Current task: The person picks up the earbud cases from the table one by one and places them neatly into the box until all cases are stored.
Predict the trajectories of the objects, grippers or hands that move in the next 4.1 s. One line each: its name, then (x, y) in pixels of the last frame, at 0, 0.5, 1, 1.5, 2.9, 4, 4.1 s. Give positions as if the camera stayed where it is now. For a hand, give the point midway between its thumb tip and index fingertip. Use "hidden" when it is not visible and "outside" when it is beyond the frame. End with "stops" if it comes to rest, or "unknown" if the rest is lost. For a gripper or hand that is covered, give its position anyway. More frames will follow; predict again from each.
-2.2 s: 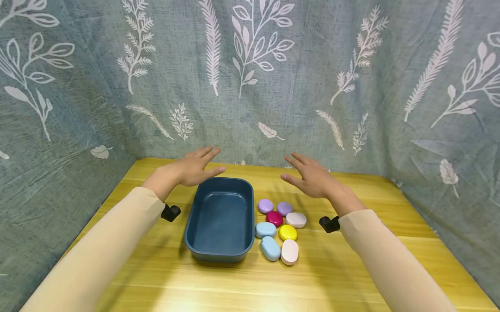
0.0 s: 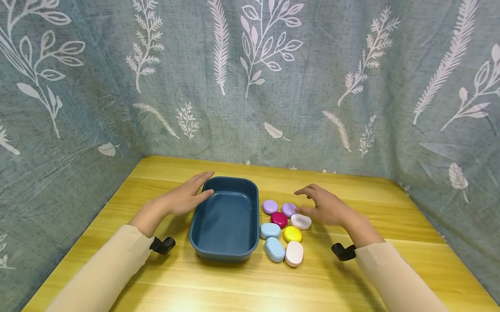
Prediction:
white oval earbud case: (301, 221) (301, 221) (301, 221) (299, 220) (299, 216) (279, 204) (277, 203)
left hand: (222, 180) (220, 186) (217, 189) stops
right hand: (300, 200) (300, 208) (299, 214) (300, 218) (299, 214) (279, 203) (278, 202)

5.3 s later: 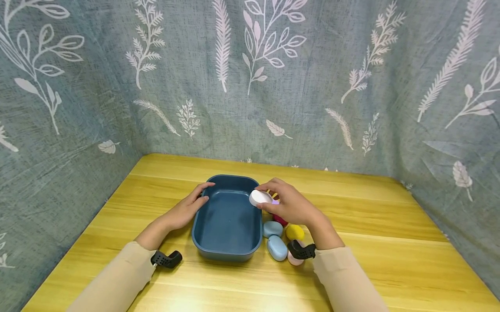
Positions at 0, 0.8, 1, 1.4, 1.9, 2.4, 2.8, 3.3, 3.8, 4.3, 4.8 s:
white oval earbud case: (260, 198) (254, 207) (254, 209) (251, 214) (247, 221) (245, 227) (243, 231) (241, 236) stops
right hand: (263, 198) (256, 206) (255, 209) (252, 214) (248, 220) (247, 226) (245, 231) (244, 236) stops

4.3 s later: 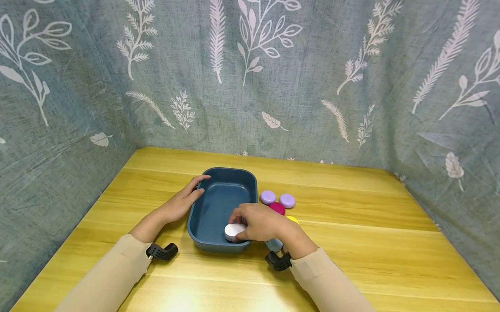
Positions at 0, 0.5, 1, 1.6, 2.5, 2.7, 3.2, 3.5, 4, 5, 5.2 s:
right hand: (239, 231) (239, 231) (239, 230) (239, 228) (246, 211) (249, 208) (255, 202) (260, 199) (264, 199) (271, 209) (272, 210)

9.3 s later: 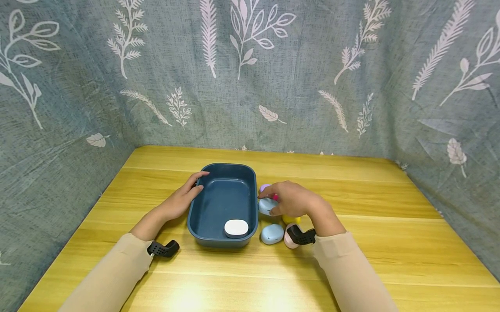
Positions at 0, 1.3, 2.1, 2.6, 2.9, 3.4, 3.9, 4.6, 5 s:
light blue earbud case: (269, 206) (266, 194) (257, 192) (252, 194) (250, 194) (246, 196) (242, 199) (240, 205) (238, 207)
right hand: (269, 205) (269, 193) (260, 192) (255, 193) (253, 193) (249, 196) (246, 199) (242, 203) (242, 206)

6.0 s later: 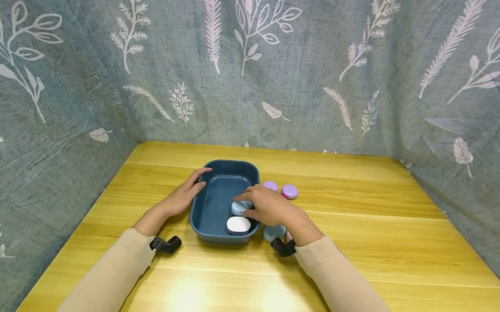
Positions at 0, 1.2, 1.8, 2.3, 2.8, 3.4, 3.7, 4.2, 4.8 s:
right hand: (244, 206) (245, 207) (244, 206) (244, 206) (244, 205) (244, 202) (246, 198) (250, 192) (257, 184)

